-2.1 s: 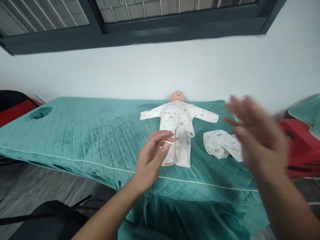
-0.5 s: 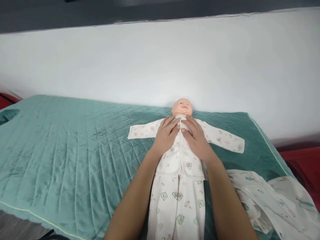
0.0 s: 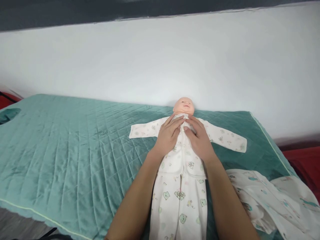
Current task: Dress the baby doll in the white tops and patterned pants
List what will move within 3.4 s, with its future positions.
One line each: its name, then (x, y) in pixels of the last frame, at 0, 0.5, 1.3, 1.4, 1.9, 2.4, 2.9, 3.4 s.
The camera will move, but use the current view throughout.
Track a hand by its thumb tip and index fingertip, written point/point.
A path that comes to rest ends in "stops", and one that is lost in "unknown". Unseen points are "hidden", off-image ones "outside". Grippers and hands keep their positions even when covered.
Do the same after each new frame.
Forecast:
left hand: (179, 126)/(187, 119) (178, 126)/(187, 118) (181, 132)/(184, 126) (184, 130)/(186, 125) (186, 132)/(192, 131) (184, 138)/(188, 137) (183, 149)/(185, 143) (185, 148)/(186, 143)
right hand: (185, 127)/(183, 121) (186, 127)/(185, 121) (192, 139)/(187, 133) (191, 139)/(187, 132) (190, 139)/(188, 133) (189, 140)/(190, 132) (185, 148)/(189, 129) (185, 147)/(189, 129)

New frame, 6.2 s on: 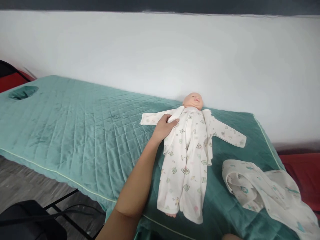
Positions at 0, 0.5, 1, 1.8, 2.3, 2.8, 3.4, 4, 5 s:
white buttoned baby top: (206, 128) (208, 127) (209, 124) (215, 131) (212, 141) (216, 140) (165, 134) stops
left hand: (178, 119)/(175, 119) (155, 119)/(156, 112) (173, 118)/(173, 112) (160, 115)/(163, 110) (164, 115)/(165, 110) (163, 115)/(163, 111) (162, 113)/(163, 114) (156, 113)/(158, 112) (164, 120)/(166, 111)

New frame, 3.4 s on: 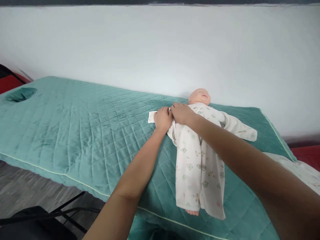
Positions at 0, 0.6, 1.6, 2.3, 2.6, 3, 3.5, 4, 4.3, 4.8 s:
baby doll: (199, 137) (203, 138) (203, 138) (196, 133) (196, 133) (190, 132) (187, 127) (188, 124) (186, 124) (185, 127)
white buttoned baby top: (173, 131) (174, 130) (176, 131) (231, 132) (225, 132) (226, 137) (224, 137) (225, 134) (222, 133) (222, 134)
left hand: (170, 110)/(170, 111) (164, 110)/(164, 109) (172, 117)/(173, 108) (168, 117)/(168, 108) (204, 112)/(206, 109) (225, 119)/(222, 118) (223, 121)/(222, 119) (222, 115)/(222, 113) (216, 109)/(218, 106) (212, 112)/(215, 109)
right hand: (175, 113)/(173, 112) (180, 113)/(177, 110) (185, 108)/(181, 104) (231, 121)/(227, 113) (228, 119)/(225, 116) (228, 118)/(223, 116) (231, 119)/(226, 118) (235, 118)/(230, 118) (237, 119)/(234, 117) (238, 118)/(237, 117)

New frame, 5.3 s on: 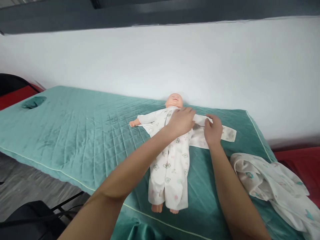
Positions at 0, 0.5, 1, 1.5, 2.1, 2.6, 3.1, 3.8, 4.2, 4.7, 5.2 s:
white buttoned baby top: (199, 135) (209, 138) stops
patterned baby pants: (170, 161) (169, 155) (167, 156) (168, 161) (168, 163) (168, 164) (169, 166) (170, 171) (170, 171) (172, 167) (174, 157)
left hand: (193, 121)/(195, 115) (167, 118)/(166, 111) (171, 122)/(170, 113) (170, 123)/(171, 120) (169, 125)/(170, 123) (166, 127)/(167, 128) (163, 137)/(160, 141) (160, 136)/(158, 139) (151, 145)/(154, 143) (157, 143)/(159, 138) (160, 136)/(162, 131)
right hand: (208, 120)/(206, 116) (184, 119)/(185, 113) (170, 122)/(174, 108) (173, 126)/(179, 117) (173, 127)/(178, 132) (171, 128)/(179, 132) (172, 127)/(180, 134) (183, 141)/(191, 151) (186, 147)/(191, 150) (182, 151)/(189, 148) (188, 142)/(193, 147)

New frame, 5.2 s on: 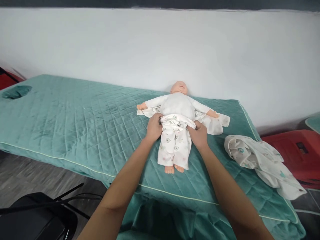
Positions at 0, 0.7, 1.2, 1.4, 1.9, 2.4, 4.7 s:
patterned baby pants: (175, 140) (175, 144) (175, 146) (175, 145) (177, 145) (172, 149) (154, 125)
left hand: (161, 123)/(163, 118) (157, 141)/(159, 139) (159, 138)/(163, 133) (160, 136)/(163, 131) (160, 151)/(162, 152) (159, 148)/(162, 141) unknown
right hand: (188, 126)/(192, 131) (187, 128)/(190, 127) (183, 143)/(188, 147) (184, 139)/(187, 140) (186, 135)/(188, 135) (176, 176)/(182, 153) unknown

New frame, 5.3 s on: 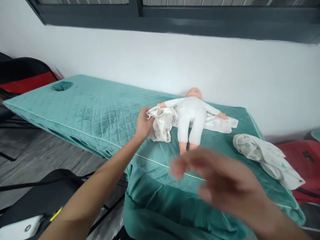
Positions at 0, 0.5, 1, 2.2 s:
baby doll: (191, 112) (191, 112) (191, 112) (179, 109)
patterned baby pants: (161, 123) (160, 127) (151, 126) (151, 126)
left hand: (155, 115)/(153, 111) (153, 124)/(151, 118) (177, 124)/(179, 118) (173, 102)/(177, 107)

